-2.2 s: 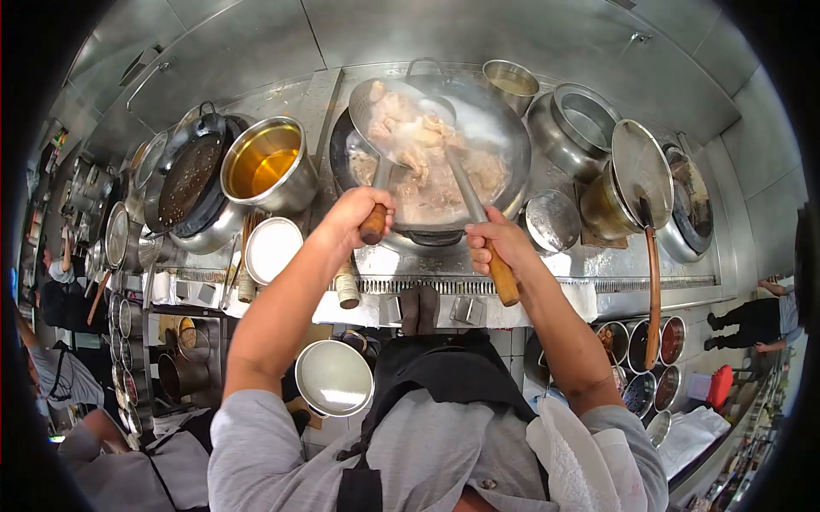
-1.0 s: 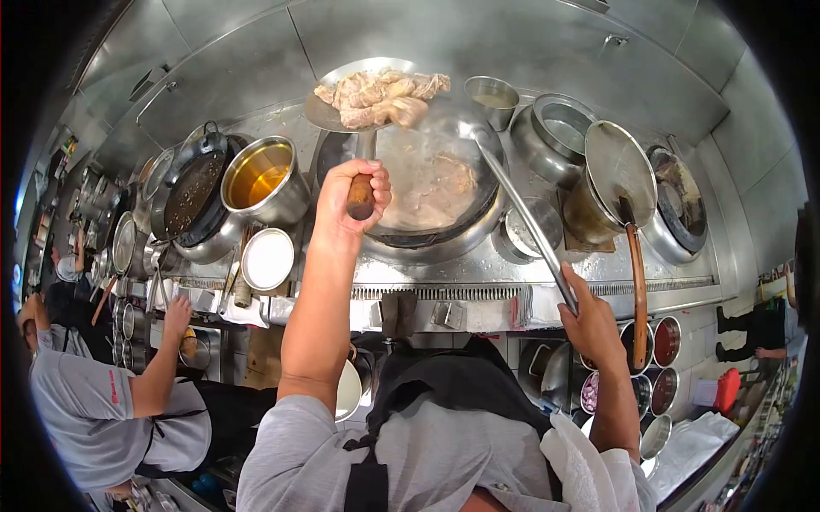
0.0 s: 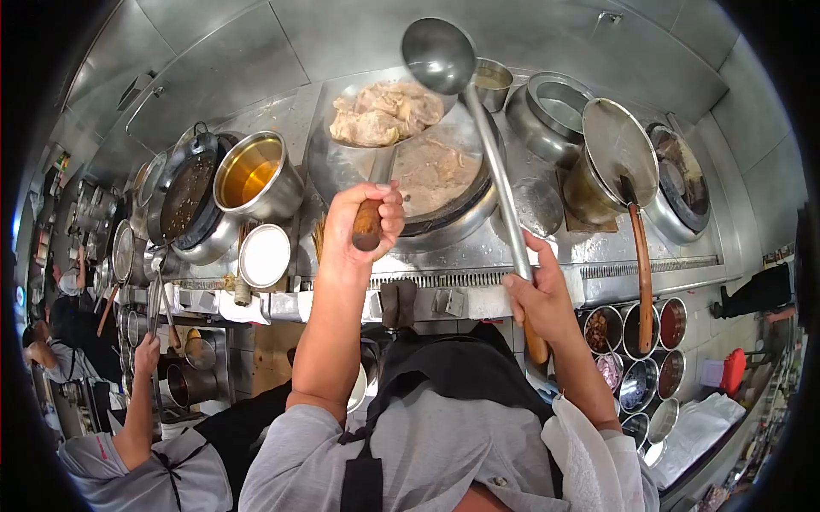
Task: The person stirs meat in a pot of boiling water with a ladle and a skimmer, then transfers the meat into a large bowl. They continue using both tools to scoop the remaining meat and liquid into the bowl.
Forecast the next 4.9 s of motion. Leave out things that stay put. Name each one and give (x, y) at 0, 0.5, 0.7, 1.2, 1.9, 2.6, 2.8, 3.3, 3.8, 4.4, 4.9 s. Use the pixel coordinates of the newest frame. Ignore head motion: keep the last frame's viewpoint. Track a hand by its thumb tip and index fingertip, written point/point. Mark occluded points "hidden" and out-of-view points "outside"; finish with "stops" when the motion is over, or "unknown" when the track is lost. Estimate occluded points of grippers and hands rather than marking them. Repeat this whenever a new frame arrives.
perforated metal skimmer with wooden handle: (386, 141) (377, 106) (376, 87) (428, 172) outside outside outside outside outside (282, 173) (301, 141)
long steel ladle with wooden handle: (497, 166) (548, 164) (567, 156) (520, 193) (373, 430) outside outside outside (328, 386) (458, 101) (486, 135)
bunch of large boiled meat pieces: (384, 113) (375, 71) (374, 45) (414, 123) (255, 487) outside outside outside hidden hidden hidden
left hand: (383, 187)/(391, 183) (361, 161)/(381, 153) (365, 164)/(388, 147) (409, 239)/(432, 226) outside outside outside outside outside (304, 270)/(280, 242) (295, 205)/(281, 179)
right hand: (506, 279)/(517, 235) (550, 277)/(570, 236) (560, 258)/(575, 219) (540, 259)/(535, 232) (441, 497)/(399, 476) outside outside outside (426, 495)/(398, 459) (518, 139)/(498, 109) (535, 179)/(520, 149)

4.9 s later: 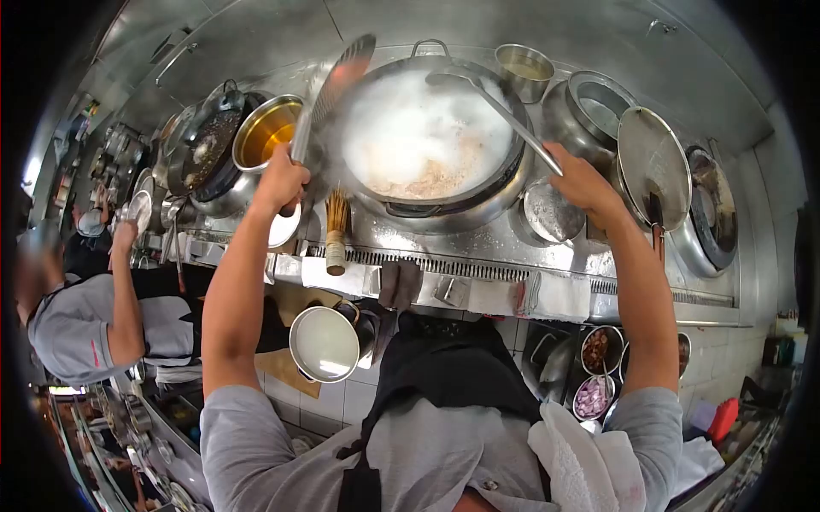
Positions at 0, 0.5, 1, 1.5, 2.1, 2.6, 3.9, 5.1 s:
perforated metal skimmer with wooden handle: (318, 109) (339, 118) (363, 112) (322, 117) (292, 105) (336, 111) (403, 180) (381, 108)
long steel ladle with wooden handle: (515, 125) (578, 234) (546, 281) (546, 281) (569, 159) (503, 122) (483, 209) (582, 168)
bunch of boiled meat chunks: hidden hidden hidden hidden hidden hidden (419, 146) (398, 54)
left hand: (304, 172)/(295, 144) (315, 213)/(321, 185) (328, 208)/(351, 178) (310, 218)/(311, 191) (289, 186)/(281, 159) (325, 161)/(326, 147) (376, 236)/(381, 229) (355, 201)/(379, 175)
right hand: (556, 179)/(546, 144) (552, 327)/(579, 296) (505, 345)/(515, 324) (517, 326)/(505, 328) (558, 274)/(572, 247) (527, 174)/(528, 149) (479, 275)/(480, 253) (561, 287)/(584, 249)

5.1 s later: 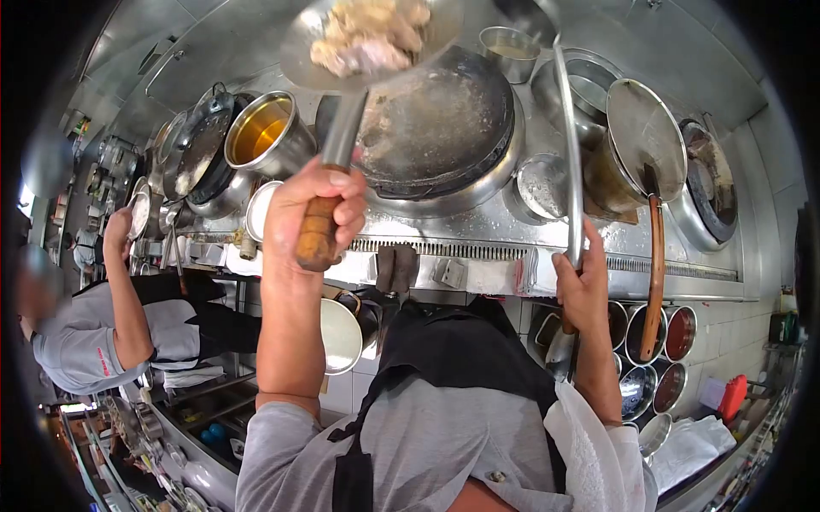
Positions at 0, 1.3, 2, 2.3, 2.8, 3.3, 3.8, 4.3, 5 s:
perforated metal skimmer with wooden handle: (356, 87) outside outside outside outside outside (283, 170) (335, 117) (360, 141)
long steel ladle with wooden handle: (571, 141) (354, 359) outside outside (263, 495) (334, 391) (473, 80) (495, 104) (533, 163)
bunch of boiled meat chunks: (369, 35) (209, 368) outside outside hidden hidden hidden hidden hidden
left hand: (336, 178)/(360, 152) (319, 495)/(302, 447) outside outside outside (348, 510)/(330, 476) (301, 236)/(275, 205) (310, 184)/(312, 158) (359, 203)/(365, 183)
right hand: (557, 260)/(578, 220) (409, 443)/(380, 415) outside outside outside/(320, 504) (427, 467)/(406, 433) (516, 139)/(507, 100) (548, 149)/(531, 117) (563, 261)/(572, 220)

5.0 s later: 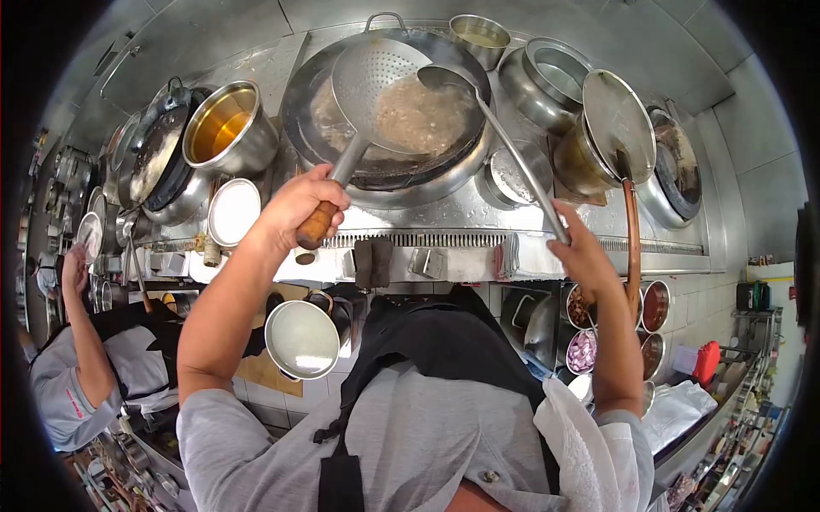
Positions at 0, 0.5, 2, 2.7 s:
perforated metal skimmer with wooden handle: (369, 125) (419, 132) (594, 220) (472, 411)
long steel ladle with wooden handle: (512, 150) (500, 153) (618, 185) (270, 436)
small scrap of boiled meat: hidden (423, 109) (585, 93) (191, 448)
left hand: (344, 197)/(347, 174) (390, 198)/(369, 179) (544, 265)/(532, 251) (416, 402)/(413, 376)
right hand: (552, 246)/(557, 206) (538, 256)/(542, 211) (635, 282)/(623, 241) (429, 474)/(381, 437)

